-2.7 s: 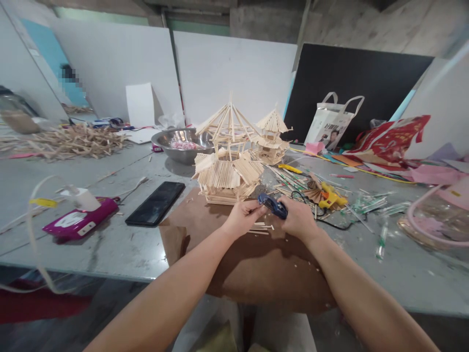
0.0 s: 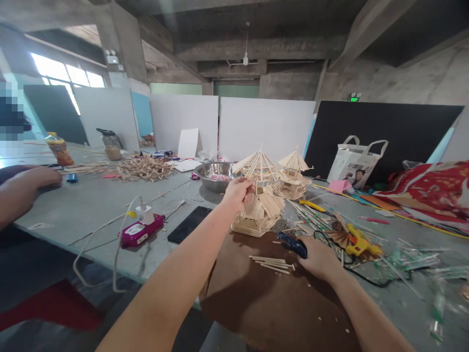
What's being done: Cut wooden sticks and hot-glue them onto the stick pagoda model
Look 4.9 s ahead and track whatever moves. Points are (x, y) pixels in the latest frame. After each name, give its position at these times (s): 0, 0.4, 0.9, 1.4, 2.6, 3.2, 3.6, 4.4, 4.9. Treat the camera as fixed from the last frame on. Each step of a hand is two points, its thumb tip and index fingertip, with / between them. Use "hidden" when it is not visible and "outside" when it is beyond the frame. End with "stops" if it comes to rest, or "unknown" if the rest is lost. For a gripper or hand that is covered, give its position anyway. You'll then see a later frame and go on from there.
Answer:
blue-handled cutters: (298, 247) (298, 247) (299, 247) (299, 247) (296, 252) (294, 252) (294, 250) (308, 264) (308, 264)
yellow hot glue gun: (361, 242) (361, 242) (361, 242) (361, 242) (361, 242) (361, 242) (361, 242) (361, 234) (356, 214)
thin wooden stick: (253, 174) (255, 171) (255, 170) (255, 169) (256, 168) (257, 167) (254, 179) (289, 227) (277, 215)
left hand: (256, 179)/(250, 184) (255, 177)/(253, 180) (255, 175)/(254, 178) (256, 174)/(254, 178) (257, 173)/(254, 178) (257, 174)/(254, 178) (254, 188)/(250, 192) (278, 235)/(277, 237) (268, 226)/(268, 232)
right hand: (298, 252)/(295, 244) (298, 253)/(296, 244) (300, 254)/(296, 243) (297, 254)/(296, 243) (291, 261)/(294, 249) (289, 261)/(293, 248) (290, 257)/(289, 239) (355, 239)/(366, 241) (362, 218)/(357, 222)

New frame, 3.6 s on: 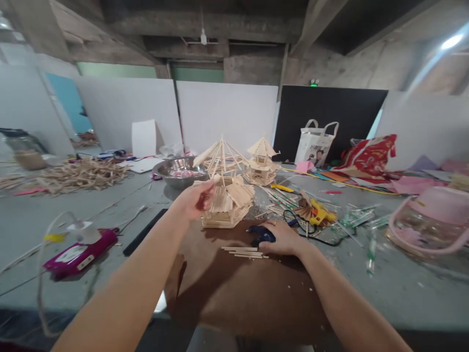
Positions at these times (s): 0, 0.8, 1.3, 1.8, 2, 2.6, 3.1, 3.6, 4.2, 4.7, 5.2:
blue-handled cutters: (267, 236) (278, 245) stops
yellow hot glue gun: (320, 213) (320, 209) (313, 193) (255, 157) (233, 163) (230, 164) (230, 163) (227, 160) (230, 156) (237, 149) (260, 172)
thin wooden stick: (215, 174) (258, 216) (244, 207) (243, 206) (244, 207) (243, 209) (243, 209) (243, 208) (244, 207) (242, 206) (230, 198)
left hand: (217, 183)/(212, 189) (247, 226)/(248, 228) (236, 219)/(237, 226) (237, 220)/(240, 226) (237, 221)/(241, 227) (237, 221)/(241, 228) (237, 221)/(241, 227) (236, 220)/(240, 227) (237, 221)/(240, 228) (235, 220)/(239, 226) (225, 213)/(229, 216)
right hand: (261, 245)/(260, 226) (317, 214)/(324, 214) (318, 196)/(315, 200) (257, 172)/(255, 168) (236, 173)/(239, 174) (234, 175)/(237, 174) (233, 175)/(238, 176) (229, 169)/(238, 173) (232, 163)/(240, 170) (235, 156)/(245, 163) (262, 179)/(268, 188)

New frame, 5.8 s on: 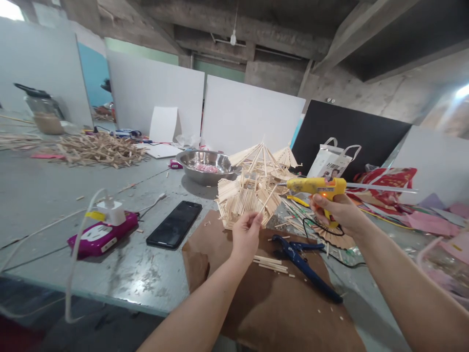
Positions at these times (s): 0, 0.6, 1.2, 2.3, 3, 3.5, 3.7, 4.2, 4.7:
yellow hot glue gun: (320, 189) (320, 189) (323, 198) (329, 229) (326, 229) stops
thin wooden stick: (268, 199) (268, 199) (265, 197) (259, 161) stops
left hand: (262, 216)/(262, 218) (262, 216)/(262, 219) (260, 214)/(260, 218) (256, 175)/(254, 183) (256, 173)/(253, 180) stops
right hand: (313, 197)/(314, 205) (312, 197)/(315, 205) (318, 208)/(318, 214) (323, 230)/(322, 238) (321, 231)/(318, 238) stops

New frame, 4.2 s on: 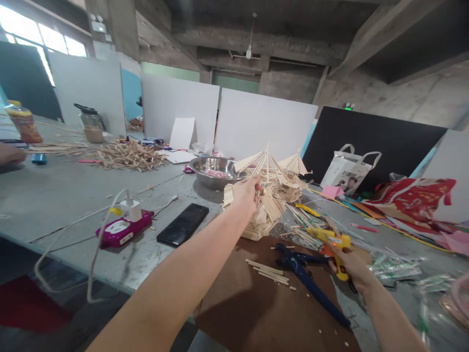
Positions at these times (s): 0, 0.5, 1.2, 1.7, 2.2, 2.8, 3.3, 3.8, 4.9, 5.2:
yellow hot glue gun: (333, 241) (332, 241) (332, 241) (331, 241) (330, 241) (329, 241) (329, 240) (328, 241) (345, 238) (344, 238)
left hand: (259, 177)/(256, 182) (260, 179)/(257, 184) (259, 181)/(247, 177) (262, 171)/(255, 167) (260, 169)/(255, 166) (260, 168)/(255, 165) (251, 181)/(255, 171) (252, 181)/(254, 173) (266, 264)/(266, 266) (266, 262)/(266, 263)
right hand: (327, 244)/(325, 251) (326, 244)/(322, 250) (326, 244)/(322, 251) (326, 244)/(323, 251) (325, 243)/(322, 249) (324, 243)/(321, 250) (324, 244)/(319, 252) (324, 244)/(319, 252) (337, 236)/(337, 244) (336, 238)/(336, 245)

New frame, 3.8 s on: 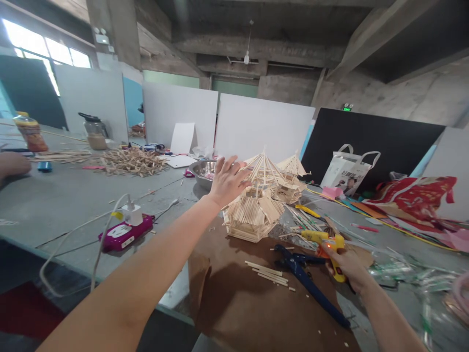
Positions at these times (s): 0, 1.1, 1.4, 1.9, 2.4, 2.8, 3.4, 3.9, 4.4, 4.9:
yellow hot glue gun: (327, 242) (344, 238) (343, 238) (342, 240) (342, 239) stops
thin wooden stick: hidden (276, 269) (277, 261) (262, 204) (263, 181) (255, 177) (253, 171) stops
left hand: (249, 183)/(251, 175) (265, 266)/(265, 268) (265, 263)/(265, 264) (261, 222)/(263, 209) (262, 194)/(258, 200) (254, 189)/(249, 194) (249, 183)/(247, 187) stops
right hand: (322, 244)/(318, 253) (336, 237)/(336, 244) (335, 238)/(335, 245) (334, 239)/(336, 249) (332, 239)/(333, 247) (332, 240)/(331, 246) (329, 241)/(333, 250) (330, 241)/(333, 249) (329, 240)/(333, 250) (329, 242)/(335, 253)

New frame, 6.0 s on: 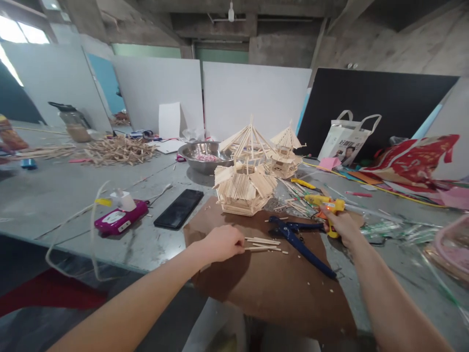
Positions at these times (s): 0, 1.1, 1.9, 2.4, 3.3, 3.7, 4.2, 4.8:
thin wooden stick: (259, 248) (258, 231) (269, 227) (249, 165) (247, 153) stops
left hand: (243, 250)/(241, 252) (244, 229)/(245, 231) (251, 230)/(252, 232) (246, 177)/(244, 184) (247, 162)/(244, 166) (244, 158)/(243, 164) stops

